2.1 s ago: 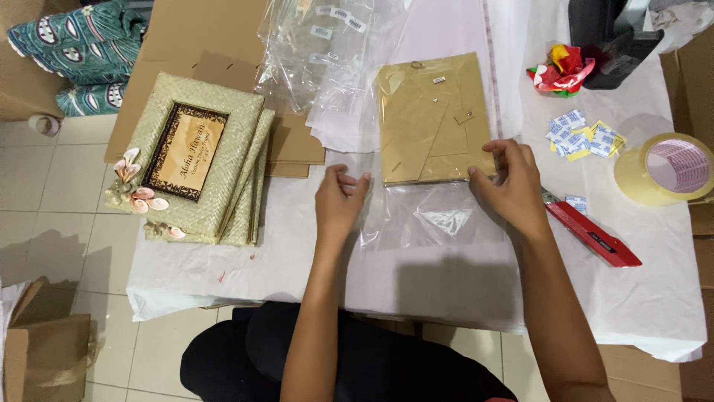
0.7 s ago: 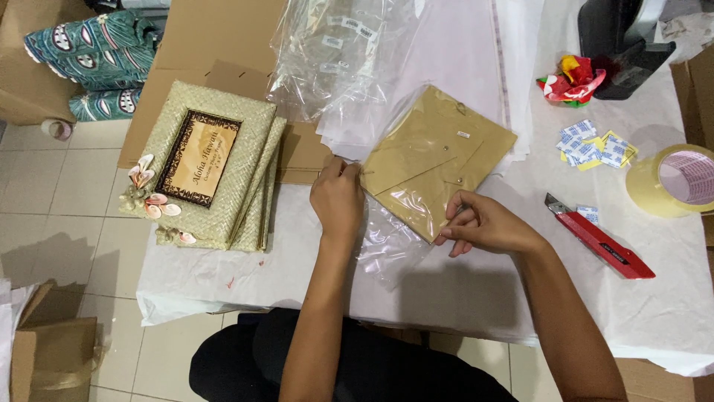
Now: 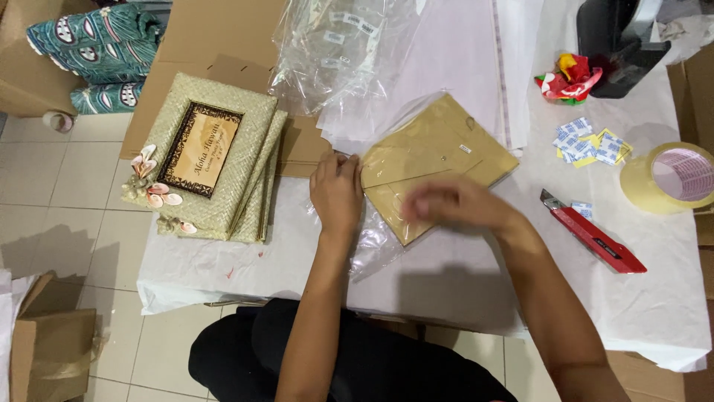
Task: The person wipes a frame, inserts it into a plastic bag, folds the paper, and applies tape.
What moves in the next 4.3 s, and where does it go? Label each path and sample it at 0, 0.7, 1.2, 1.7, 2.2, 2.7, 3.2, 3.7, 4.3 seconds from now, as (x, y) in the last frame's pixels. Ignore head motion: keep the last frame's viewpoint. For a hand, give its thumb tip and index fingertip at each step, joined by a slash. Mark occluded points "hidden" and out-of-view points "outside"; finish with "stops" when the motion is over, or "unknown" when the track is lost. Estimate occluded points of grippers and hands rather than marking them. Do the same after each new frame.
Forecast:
left hand: (361, 164)/(356, 159) (359, 169)/(361, 168) (370, 169)/(371, 159) (420, 196)/(411, 158) (419, 196)/(409, 158) (419, 195)/(404, 158) (359, 178)/(355, 149) (341, 166)/(345, 162) (339, 169)/(341, 167)
right hand: (414, 209)/(399, 206) (433, 130)/(425, 102) (437, 129)/(425, 115) (430, 127)/(424, 115) (427, 130)/(426, 124) (429, 135)/(426, 127) (432, 137)/(423, 125) (448, 126)/(460, 101) (451, 131)/(439, 114)

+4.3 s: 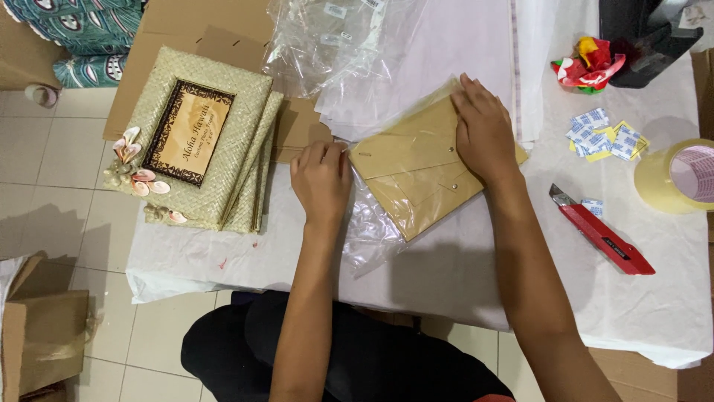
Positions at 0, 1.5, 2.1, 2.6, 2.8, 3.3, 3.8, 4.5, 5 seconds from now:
photo frame in clear plastic bag: (435, 159) (434, 156) (435, 156) (436, 155) (438, 156) (438, 155) (437, 155) (420, 151) (428, 156)
strip of clear tape: hidden hidden hidden hidden hidden (679, 26) (677, 26) (430, 124) (394, 132)
left hand: (342, 154)/(344, 151) (362, 172)/(366, 150) (370, 171)/(369, 153) (371, 168)/(373, 154) (370, 168)/(373, 153) (368, 168)/(373, 152) (368, 167)/(370, 151) (365, 165)/(364, 149) (364, 168)/(363, 153)
right hand: (462, 115)/(450, 96) (453, 104)/(447, 98) (456, 103)/(454, 93) outside (701, 2)/(702, 9) (700, 16)/(713, 24) (669, 37)/(683, 43) (428, 121)/(425, 110) (394, 124)/(394, 120)

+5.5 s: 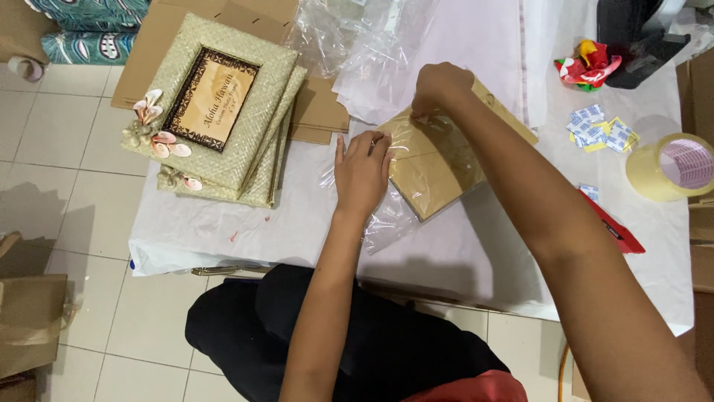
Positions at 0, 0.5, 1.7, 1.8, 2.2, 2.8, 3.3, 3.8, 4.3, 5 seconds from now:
photo frame in clear plastic bag: (452, 145) (451, 144) (456, 145) (456, 146) (460, 129) stops
left hand: (390, 150)/(389, 141) (389, 149)/(389, 140) (361, 159)/(371, 146) (362, 160)/(374, 148) (388, 194)/(389, 178) (381, 204)/(403, 187) (392, 189)/(393, 185) (416, 218)/(423, 208) (408, 205)/(407, 185) (387, 210)/(383, 193)
right hand: (427, 110)/(427, 105) (409, 114)/(448, 101) (485, 198)/(483, 179) (461, 218)/(460, 190) (505, 179)/(492, 154) (486, 230)/(486, 202) (487, 227)/(490, 217) (479, 231)/(476, 218) (454, 228)/(453, 217) (414, 235)/(409, 210)

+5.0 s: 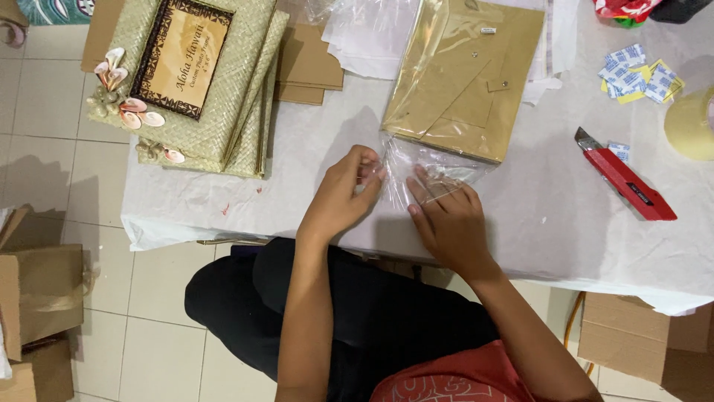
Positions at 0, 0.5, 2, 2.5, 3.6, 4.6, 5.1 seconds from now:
left hand: (381, 179)/(377, 160) (383, 167)/(375, 139) (385, 186)/(383, 143) (394, 174)/(388, 162) (433, 193)/(424, 177) (393, 180)/(404, 170) (379, 157)/(393, 140)
right hand: (411, 207)/(406, 179) (413, 207)/(416, 187) (422, 237)/(412, 216) (466, 187)/(479, 161) (458, 178)/(453, 174) (448, 212)/(423, 187) (451, 218)/(426, 200)

